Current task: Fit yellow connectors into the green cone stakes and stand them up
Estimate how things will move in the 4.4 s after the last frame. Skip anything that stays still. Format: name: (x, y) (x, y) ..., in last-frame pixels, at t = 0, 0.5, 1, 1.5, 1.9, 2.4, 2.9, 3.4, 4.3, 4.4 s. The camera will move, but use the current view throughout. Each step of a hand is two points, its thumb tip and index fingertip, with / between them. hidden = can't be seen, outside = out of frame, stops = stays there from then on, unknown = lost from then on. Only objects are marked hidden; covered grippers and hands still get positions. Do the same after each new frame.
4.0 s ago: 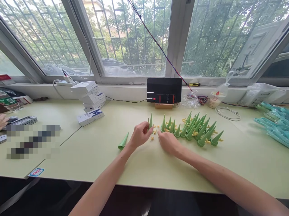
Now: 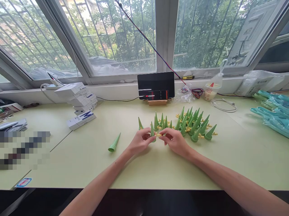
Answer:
right hand: (160, 136)/(160, 137) (160, 136)/(160, 137) (160, 137)/(160, 138) (159, 137)/(160, 138) (159, 138)/(160, 138) (159, 137)/(160, 141) (159, 137)/(161, 143) (159, 139)/(161, 144) (159, 140)/(159, 141) (159, 140)/(159, 142)

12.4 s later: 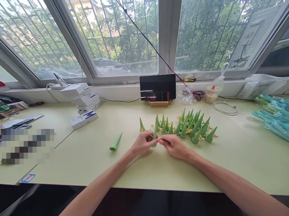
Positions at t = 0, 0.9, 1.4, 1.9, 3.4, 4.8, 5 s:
green cone stake: (154, 137) (154, 137) (154, 137) (151, 134) (141, 123) (144, 123) (144, 123)
small yellow connector: (160, 140) (160, 140) (160, 140) (157, 135) (145, 126) (148, 126) (148, 126)
left hand: (160, 139)/(158, 141) (160, 139)/(158, 141) (160, 140)/(158, 142) (156, 134)/(154, 136) (142, 123)/(143, 122) (146, 126)/(143, 129) (146, 127)/(142, 131)

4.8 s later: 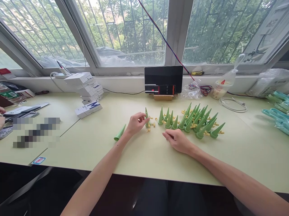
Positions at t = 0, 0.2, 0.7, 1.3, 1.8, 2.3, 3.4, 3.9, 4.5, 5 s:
green cone stake: (147, 122) (146, 122) (143, 119) (143, 118) (142, 118) (141, 117) (158, 135) (158, 140) stops
small yellow connector: (154, 125) (154, 125) (154, 125) (152, 124) hidden hidden (166, 125) (166, 129) (165, 129) (167, 127)
left hand: (150, 118)/(146, 121) (150, 120)/(145, 123) (146, 116)/(142, 121) (147, 116)/(143, 121) (145, 115)/(141, 121) (145, 114)/(140, 120) (162, 131)/(153, 136) (161, 127)/(155, 133) (163, 130)/(163, 134) (164, 136)/(161, 137)
right hand: (164, 134)/(173, 139) (164, 133)/(168, 140) (161, 126)/(155, 122) (161, 125)/(155, 125) (152, 121)/(154, 113) (153, 121)/(154, 111) (171, 128)/(166, 128) (167, 130)/(167, 135) (167, 132)/(165, 131) (168, 129)/(168, 131)

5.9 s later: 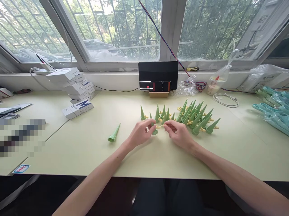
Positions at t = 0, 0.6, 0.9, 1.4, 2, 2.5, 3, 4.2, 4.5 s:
left hand: (156, 127)/(157, 126) (155, 126)/(157, 124) (156, 127)/(158, 118) (158, 126)/(158, 126) (161, 129)/(161, 127) (160, 128)/(160, 128) stops
right hand: (165, 126)/(164, 128) (164, 127)/(164, 129) (163, 129)/(162, 130) (163, 129)/(163, 129) (163, 129)/(162, 129) (163, 129)/(163, 129) (163, 128)/(163, 131) (163, 129)/(163, 133) (164, 128)/(167, 136)

